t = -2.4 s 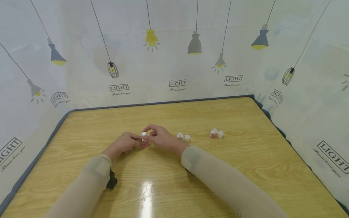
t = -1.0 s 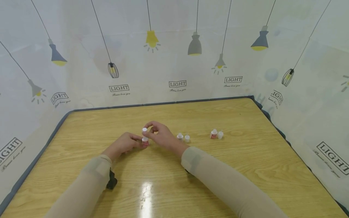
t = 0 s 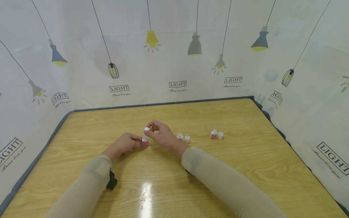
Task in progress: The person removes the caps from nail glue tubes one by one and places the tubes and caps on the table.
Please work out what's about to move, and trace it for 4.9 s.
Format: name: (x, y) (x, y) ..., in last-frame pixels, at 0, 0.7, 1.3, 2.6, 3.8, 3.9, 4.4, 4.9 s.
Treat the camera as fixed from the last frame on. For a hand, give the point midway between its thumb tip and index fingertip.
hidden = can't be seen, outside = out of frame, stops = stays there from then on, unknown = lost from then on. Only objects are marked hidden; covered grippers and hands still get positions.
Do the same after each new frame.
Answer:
small white glue cap: (147, 130) (147, 130) (147, 132) (149, 132) (151, 130) (150, 130) (150, 131) (151, 138)
right hand: (147, 129) (147, 129) (147, 131) (149, 131) (153, 129) (152, 130) (150, 130) (151, 136)

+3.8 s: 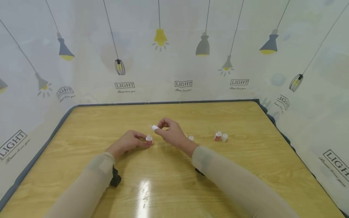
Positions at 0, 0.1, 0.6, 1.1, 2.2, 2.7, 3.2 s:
small white glue cap: (155, 128) (154, 129) (154, 130) (155, 136) (155, 140) stops
right hand: (158, 128) (157, 128) (154, 129) (155, 135) (157, 140) (157, 138) (158, 131)

